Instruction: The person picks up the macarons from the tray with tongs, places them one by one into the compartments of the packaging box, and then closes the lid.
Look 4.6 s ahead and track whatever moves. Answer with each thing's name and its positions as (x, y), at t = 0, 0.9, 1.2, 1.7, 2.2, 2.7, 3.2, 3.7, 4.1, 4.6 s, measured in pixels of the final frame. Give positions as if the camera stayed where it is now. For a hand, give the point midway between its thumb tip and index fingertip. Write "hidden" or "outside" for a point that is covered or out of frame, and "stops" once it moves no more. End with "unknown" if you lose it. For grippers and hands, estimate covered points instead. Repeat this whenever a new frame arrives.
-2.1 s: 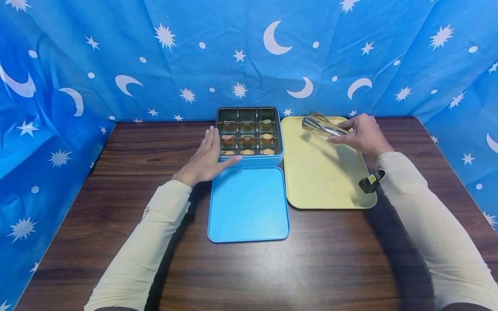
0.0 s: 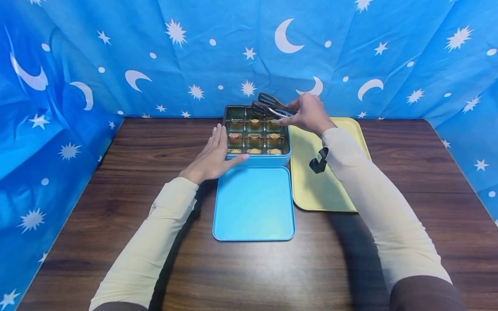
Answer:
metal tongs: (285, 111) (359, 136) (389, 152) (409, 169) (410, 175) (411, 178) (418, 182) (419, 187) stops
right hand: (271, 116) (335, 136) (363, 149) (385, 163) (387, 169) (384, 181) (387, 183) (388, 162) (338, 180) (293, 209)

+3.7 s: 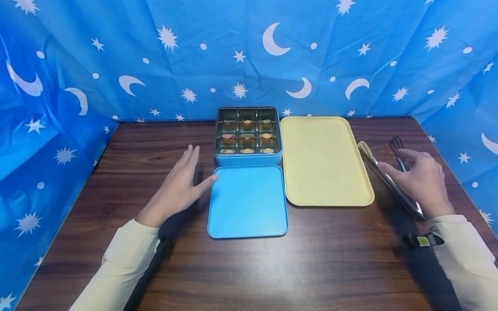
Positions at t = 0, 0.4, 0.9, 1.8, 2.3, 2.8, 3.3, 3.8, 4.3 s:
blue square tin lid: (248, 200) (248, 200) (248, 200) (247, 204) (246, 208) (245, 210) (245, 202) (253, 174) (259, 133)
left hand: (198, 160) (195, 180) (202, 198) (205, 204) (199, 207) (196, 208) (194, 202) (200, 176) (204, 138)
right hand: (375, 157) (327, 176) (285, 205) (273, 206) (272, 211) (272, 208) (275, 198) (283, 170) (290, 136)

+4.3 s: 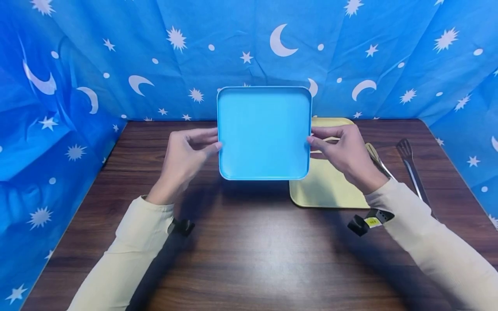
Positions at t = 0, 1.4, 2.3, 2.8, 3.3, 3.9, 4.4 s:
blue square tin lid: (265, 133) (262, 90) (258, 97) (257, 108) (252, 119) (254, 128) (253, 128)
left hand: (211, 137) (209, 89) (212, 104) (215, 117) (214, 131) (218, 140) (217, 142)
right hand: (296, 136) (299, 81) (280, 98) (274, 105) (267, 124) (268, 136) (266, 139)

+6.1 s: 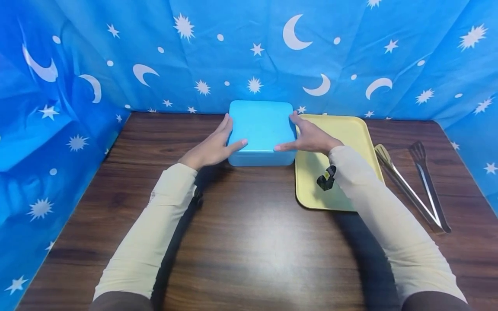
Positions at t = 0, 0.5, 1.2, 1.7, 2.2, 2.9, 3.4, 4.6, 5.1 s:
left hand: (229, 128) (228, 128) (224, 112) unknown
right hand: (271, 130) (272, 130) (265, 120) (265, 120) (266, 119) (259, 116) (263, 122) (255, 114) (258, 113)

